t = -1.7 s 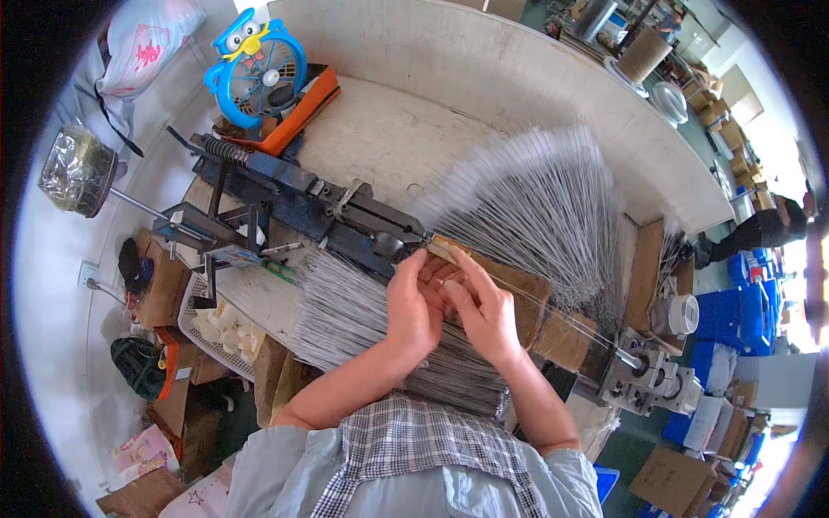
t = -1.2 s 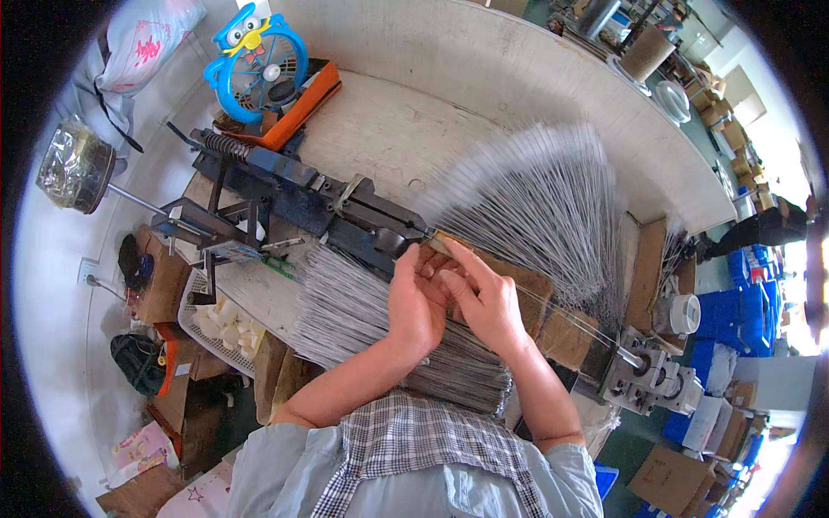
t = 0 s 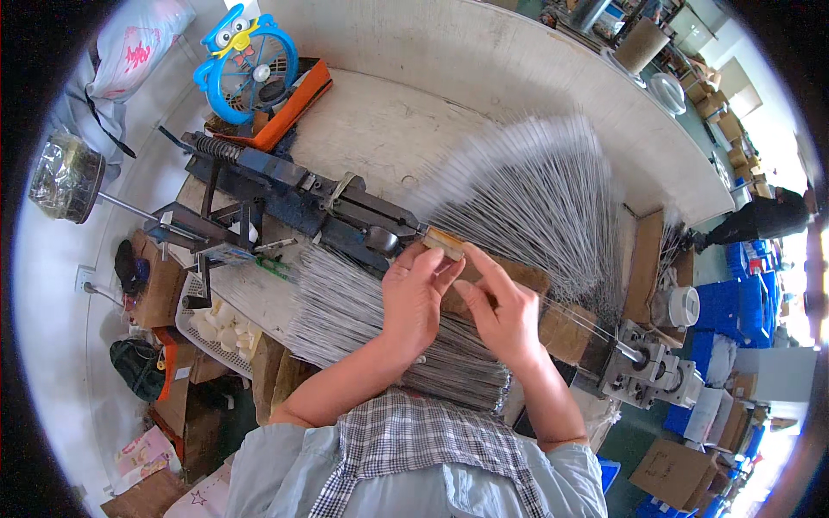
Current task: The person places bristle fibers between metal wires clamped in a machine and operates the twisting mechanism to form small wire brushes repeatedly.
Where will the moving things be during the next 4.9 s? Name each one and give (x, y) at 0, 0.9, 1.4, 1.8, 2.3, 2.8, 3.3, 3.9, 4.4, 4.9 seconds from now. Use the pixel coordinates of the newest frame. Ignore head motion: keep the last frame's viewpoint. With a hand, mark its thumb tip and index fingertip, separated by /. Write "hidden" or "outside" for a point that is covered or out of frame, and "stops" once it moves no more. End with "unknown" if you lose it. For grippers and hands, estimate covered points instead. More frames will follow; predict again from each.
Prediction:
blue-wrapped clamp lever: hidden (431, 291) (431, 291) (431, 291) (421, 286) (350, 243) (350, 243) (350, 243) (350, 243) (357, 256)
small brass bristle guide: (444, 241) (443, 257) stops
black smartphone: hidden (550, 382) (545, 383) (548, 385) (541, 404) stops
black feeder crank handle: (198, 302) (198, 302) (171, 296) (189, 297) (198, 301) stops
metal wire brush stem: (544, 299) (544, 299) (544, 299) (544, 299) (544, 299) (544, 299) (541, 257) hidden hidden hidden
metal wire brush stem: hidden hidden hidden hidden hidden (495, 354) (518, 342) (586, 273) (542, 280) (534, 294)
white bristle tuft: (442, 246) (498, 271) (498, 271) (498, 271) (498, 271) (498, 271) hidden hidden hidden hidden
left hand: (439, 251)/(444, 242) (350, 273)/(357, 252) (177, 272)/(182, 276) (194, 273)/(207, 275) (390, 278)/(397, 260) (422, 277)/(447, 294) (481, 228)/(480, 231) (473, 238)/(478, 225) (417, 303)/(421, 293) (349, 253)/(378, 272)
right hand: (462, 286)/(472, 246) (522, 401)/(544, 386) (519, 399)/(564, 394) (524, 397)/(565, 389) (507, 365)/(509, 355) (523, 376)/(523, 364) (565, 386)/(563, 371) (630, 319)/(630, 306) (570, 314)/(571, 303) (429, 247)/(432, 242)

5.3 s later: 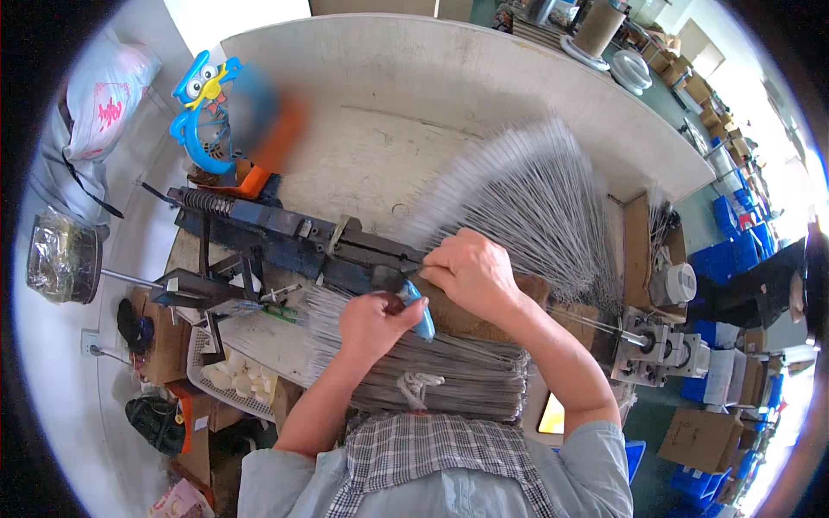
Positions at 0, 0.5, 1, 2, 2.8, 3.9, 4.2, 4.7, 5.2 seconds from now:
blue-wrapped clamp lever: (418, 311) (401, 301) (413, 312) stops
small brass bristle guide: (435, 282) (430, 281) (440, 305) (508, 289) (447, 279) (444, 271) stops
white bristle tuft: hidden hidden (272, 298) (486, 286) (435, 274) (440, 281) stops
left hand: (420, 305)/(396, 322) (418, 310)/(405, 304) (267, 300)/(281, 303) (475, 293)/(480, 288) (425, 274)/(448, 285) (434, 278)/(442, 268) (422, 284)/(447, 277) (430, 277)/(442, 269) (439, 279)/(443, 270)
right hand: (430, 277)/(436, 270) (437, 296)/(437, 276) (452, 313)/(449, 299) (518, 297)/(510, 282) (459, 275)/(459, 268) (468, 302)/(468, 284) (450, 310)/(442, 285) (456, 305)/(456, 267) (489, 297)/(493, 270)

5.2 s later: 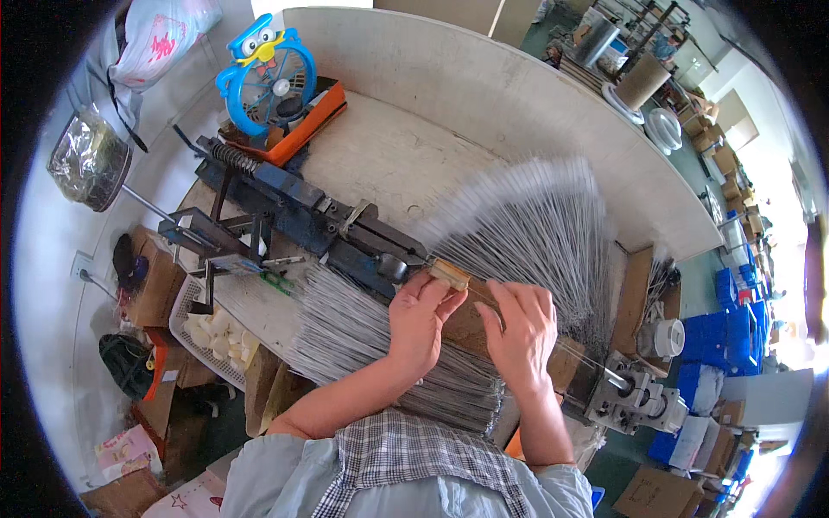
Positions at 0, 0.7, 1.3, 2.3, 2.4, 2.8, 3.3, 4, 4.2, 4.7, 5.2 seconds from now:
blue-wrapped clamp lever: (424, 306) (424, 306) (424, 306) (424, 306) (424, 306) (424, 306) (424, 306) (425, 306) (416, 302) (398, 289) (408, 303)
small brass bristle guide: (449, 273) (445, 291) (445, 291) (445, 291) (445, 291) (445, 291) (445, 291) (445, 291) (445, 291) (445, 284) (437, 310)
black feeder crank handle: (201, 307) (201, 307) (185, 292) (202, 306) stops
metal wire brush stem: hidden hidden hidden (485, 301) (481, 307) (501, 331) (521, 341) (535, 327) stops
white bristle tuft: (447, 277) (464, 280) (464, 280) hidden hidden hidden hidden hidden hidden hidden hidden
left hand: (444, 281)/(449, 272) (372, 304)/(374, 285) (177, 281)/(189, 283) (377, 278)/(403, 294) (401, 302)/(422, 319) (541, 331)/(553, 339) (525, 338)/(533, 339) (410, 270)/(413, 316) (415, 303)/(390, 316) (419, 303)/(409, 302) (269, 262)/(283, 271)
right hand: (488, 307)/(497, 282) (497, 377)/(500, 369) (515, 377)/(517, 371) (568, 298)/(568, 292) (577, 308)/(577, 301) (606, 360)/(606, 355) (559, 361)/(558, 349) (441, 269)/(443, 262) (440, 268)/(441, 260) (443, 296)/(450, 277) (451, 318)/(450, 301)

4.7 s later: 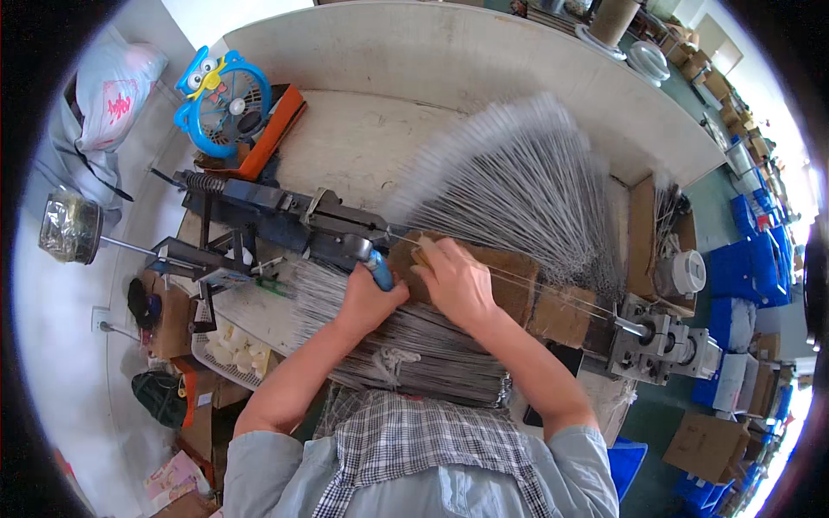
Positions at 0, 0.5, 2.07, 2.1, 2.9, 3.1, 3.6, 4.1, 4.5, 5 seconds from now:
small brass bristle guide: (422, 255) (419, 283) (417, 234) (415, 236) (418, 245) (413, 238) (417, 242) stops
white bristle tuft: hidden (258, 270) (415, 239) (412, 240) (403, 242) (403, 240) (405, 245) (405, 245) (406, 247) (413, 247)
left hand: (405, 280)/(395, 280) (259, 272)/(274, 277) (415, 248)/(421, 253) (417, 248)/(423, 253) (403, 248)/(417, 248) (407, 247)/(414, 246) (414, 249)/(422, 239) (402, 247)/(424, 243) (415, 247)/(424, 240) (400, 251)/(421, 250)
right hand: (425, 268)/(427, 247) (437, 289)/(432, 271) (437, 239)/(439, 231) (433, 241)/(435, 233) (430, 258)/(429, 230) (432, 260)/(425, 239) (450, 269)/(446, 251) (428, 284)/(424, 250) (435, 275)/(435, 241) (426, 283)/(421, 258)

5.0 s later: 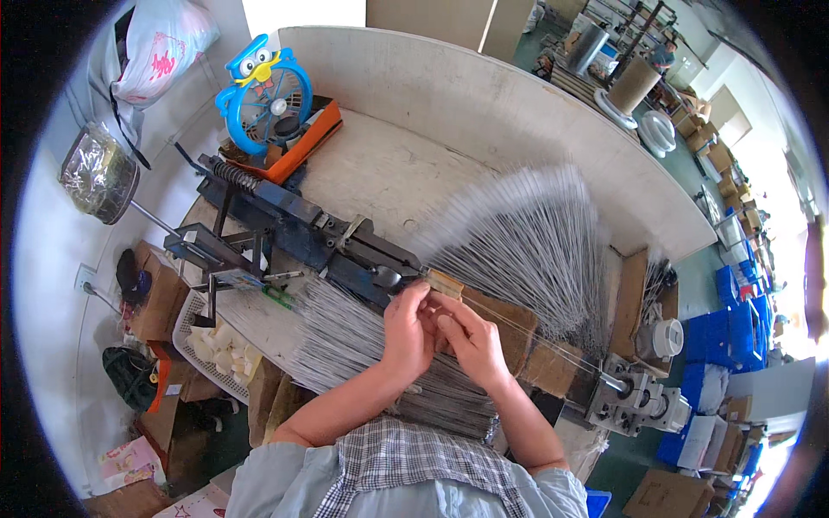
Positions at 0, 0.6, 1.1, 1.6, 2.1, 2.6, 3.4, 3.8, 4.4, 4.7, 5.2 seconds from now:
blue-wrapped clamp lever: hidden hidden (429, 310) (429, 310) (429, 310) (428, 335) (342, 273) stops
metal wire brush stem: (521, 329) (521, 329) (521, 329) (521, 329) (521, 329) (521, 329) (531, 319) (526, 290) hidden hidden hidden
metal wire brush stem: hidden hidden hidden hidden hidden hidden hidden hidden (553, 347) (566, 336) (530, 337)
white bristle tuft: (442, 287) (439, 289) (462, 293) (462, 293) (462, 293) (462, 293) hidden hidden hidden hidden hidden
left hand: (420, 287)/(440, 290) (418, 283)/(440, 280) (421, 296)/(429, 288) (253, 270)/(261, 266) (274, 277)/(286, 271) (422, 319)/(422, 312) (469, 303)/(475, 297) (453, 254)/(452, 254) (503, 413)/(508, 406) (563, 327)/(571, 326) (531, 301)/(531, 318)
right hand: (439, 322)/(438, 297) (476, 319)/(481, 296) (489, 352)/(490, 342) (471, 369)/(475, 365) (480, 373)/(483, 368) (475, 370)/(477, 365) (517, 379)/(517, 367) (501, 374)/(497, 365) (666, 349)/(665, 337) (612, 351)/(612, 345) (589, 375)/(593, 362)

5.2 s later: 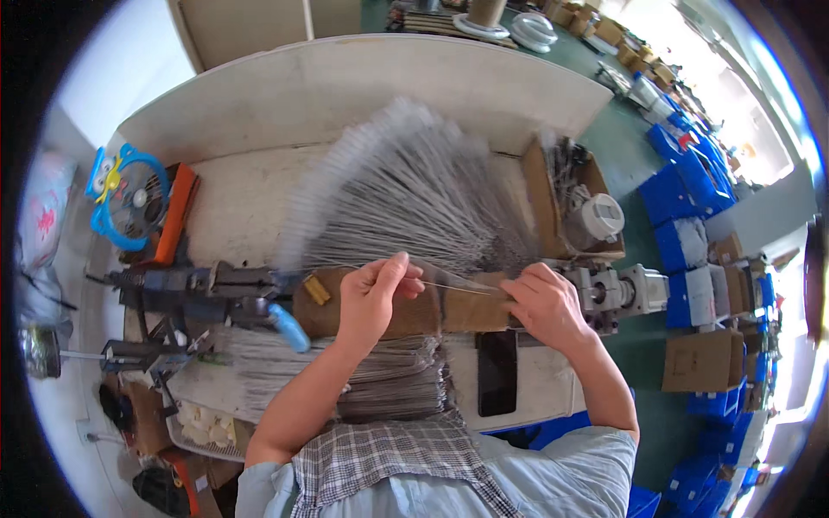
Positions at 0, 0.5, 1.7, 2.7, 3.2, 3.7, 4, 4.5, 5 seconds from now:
small brass bristle guide: (316, 289) hidden (317, 291) (352, 286) (387, 280) (307, 277) (313, 283) (311, 286) (307, 286)
metal wire brush stem: (453, 284) (393, 287) (388, 271) stops
white bristle tuft: hidden hidden hidden (271, 327) (353, 282) (312, 281) (310, 282) (307, 284) (305, 288)
left hand: (401, 258)/(416, 273) (309, 293)/(334, 289) (321, 325)/(311, 328) (270, 337)/(278, 340) (351, 290)/(359, 293) (312, 289)/(319, 298) (312, 291)/(320, 297) (294, 294)/(312, 287) (311, 293)/(316, 290)
right hand: (518, 299)/(515, 284) (405, 297)/(401, 286) (338, 316)/(335, 298) (374, 286)/(366, 275) (396, 286)/(389, 273) (327, 276)/(331, 268) (330, 281)/(330, 266) (314, 291)/(313, 269) (332, 297)/(320, 282)

